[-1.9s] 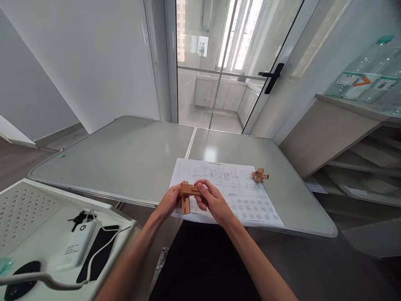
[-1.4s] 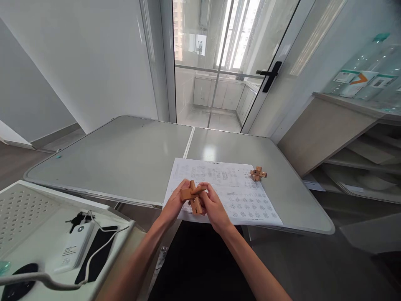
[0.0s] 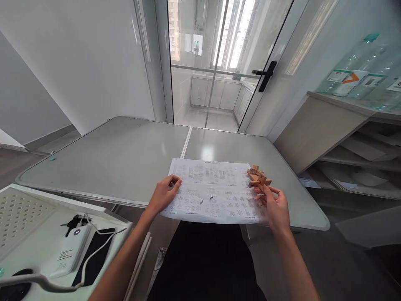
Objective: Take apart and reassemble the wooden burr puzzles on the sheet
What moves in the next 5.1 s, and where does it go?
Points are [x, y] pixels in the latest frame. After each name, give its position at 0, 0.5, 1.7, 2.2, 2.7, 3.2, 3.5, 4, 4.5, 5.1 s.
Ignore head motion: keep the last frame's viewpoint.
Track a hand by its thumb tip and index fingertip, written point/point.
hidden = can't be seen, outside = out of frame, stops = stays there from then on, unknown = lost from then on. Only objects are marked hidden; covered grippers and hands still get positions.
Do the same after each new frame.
light tan wooden burr puzzle: [254, 171] [254, 171] [254, 171] [254, 171] [254, 171] [252, 171] [251, 170] [236, 158] [206, 190] [204, 196]
left hand: [182, 181]/[182, 185] [182, 181]/[182, 185] [182, 182]/[182, 185] [182, 183]/[182, 186] [182, 183]/[182, 185] [182, 183]/[182, 186] [182, 183]/[181, 186] [182, 183]/[182, 186] [211, 206]/[207, 178] [211, 210]/[208, 193]
right hand: [263, 185]/[268, 189] [259, 184]/[264, 187] [265, 188]/[263, 198] [264, 188]/[264, 198] [271, 184]/[272, 194] [257, 171]/[261, 174] [252, 168]/[255, 171] [241, 159]/[240, 158] [213, 191]/[211, 188] [212, 199]/[208, 194]

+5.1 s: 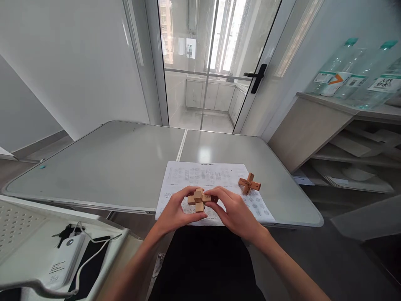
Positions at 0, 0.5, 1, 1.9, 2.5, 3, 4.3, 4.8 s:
light tan wooden burr puzzle: [199, 200] [196, 205] [195, 208] [196, 206] [186, 190] [194, 191] [197, 188] [205, 188]
left hand: [207, 213]/[204, 196] [201, 213]/[201, 210] [197, 216]/[203, 215] [190, 200]/[204, 214] [180, 184]/[186, 196] [187, 188]/[193, 198] [196, 194]/[191, 178] [199, 193]/[197, 198]
right hand: [208, 202]/[203, 197] [209, 204]/[199, 202] [207, 209]/[198, 205] [203, 208]/[195, 196] [210, 194]/[208, 182] [206, 189]/[203, 190] [200, 195]/[201, 198] [217, 186]/[217, 187]

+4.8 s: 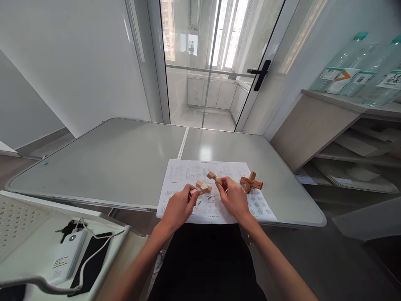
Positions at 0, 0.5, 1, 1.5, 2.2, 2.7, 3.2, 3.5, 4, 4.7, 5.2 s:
dark reddish-brown wooden burr puzzle: [251, 182] [251, 182] [251, 182] [251, 182] [251, 182] [251, 182] [250, 181] [237, 181] [209, 194] [206, 195] [209, 193]
light tan wooden burr puzzle: [206, 186] [204, 187] [196, 188] [197, 189] [172, 170] stops
left hand: [200, 191]/[198, 196] [197, 185]/[192, 186] [199, 186]/[191, 179] [204, 196]/[200, 182] [181, 171]/[170, 163] [189, 185]/[187, 180] [200, 191]/[201, 191] [207, 194]/[206, 188] [215, 212]/[210, 180] [214, 214]/[208, 185] [214, 214]/[208, 185]
right hand: [218, 184]/[218, 185] [214, 187]/[214, 187] [209, 196]/[203, 192] [210, 196]/[203, 194] [209, 196]/[203, 195] [247, 187]/[245, 182] [259, 182]/[260, 184] [245, 180]/[243, 186] [218, 191]/[214, 192] [214, 190]/[211, 192] [225, 185]/[220, 186]

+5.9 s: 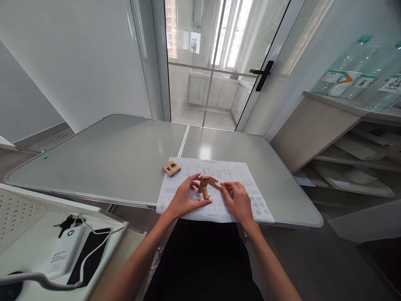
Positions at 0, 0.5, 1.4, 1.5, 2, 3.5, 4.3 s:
dark reddish-brown wooden burr puzzle: [206, 186] [202, 188] [194, 181] [193, 180] [193, 182] [218, 186] [193, 162]
left hand: [212, 202]/[204, 176] [208, 199]/[204, 177] [203, 189]/[204, 178] [199, 184]/[203, 176] [197, 184]/[202, 174] [219, 186]/[213, 175] [209, 164]/[207, 161]
right hand: [223, 187]/[223, 184] [204, 196]/[198, 175] [205, 181]/[198, 165] [204, 179]/[197, 163] [212, 174]/[206, 159] [230, 179]/[224, 177] [237, 183]/[234, 181]

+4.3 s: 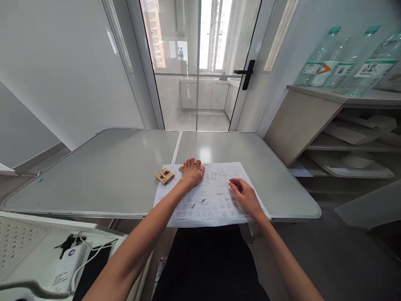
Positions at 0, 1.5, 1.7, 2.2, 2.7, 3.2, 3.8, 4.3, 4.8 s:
left hand: [203, 168]/[201, 165] [185, 187]/[180, 194] [184, 186]/[179, 193] [183, 186]/[179, 193] [183, 186]/[179, 193] [183, 186]/[179, 193] [183, 186]/[179, 194] [183, 186]/[179, 193] [181, 184]/[177, 191]

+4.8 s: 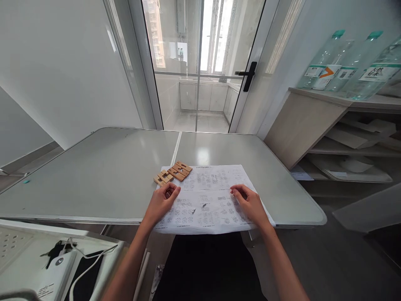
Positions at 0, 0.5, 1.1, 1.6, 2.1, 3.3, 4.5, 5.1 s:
light tan wooden burr puzzle: [164, 178] [164, 178] [165, 177] [166, 178] [168, 181] [212, 201] [205, 199] [204, 198]
left hand: [181, 187]/[177, 194] [168, 181]/[162, 176] [174, 183]/[169, 171] [173, 183]/[169, 173] [172, 184]/[171, 176] [217, 207]/[217, 189] [205, 209]/[200, 187] [205, 209]/[199, 187]
right hand: [234, 189]/[230, 190] [234, 189]/[230, 190] [233, 190]/[230, 191] [234, 190]/[230, 190] [234, 190]/[231, 190] [234, 190]/[231, 190] [215, 199]/[214, 195] [214, 195]/[216, 198]

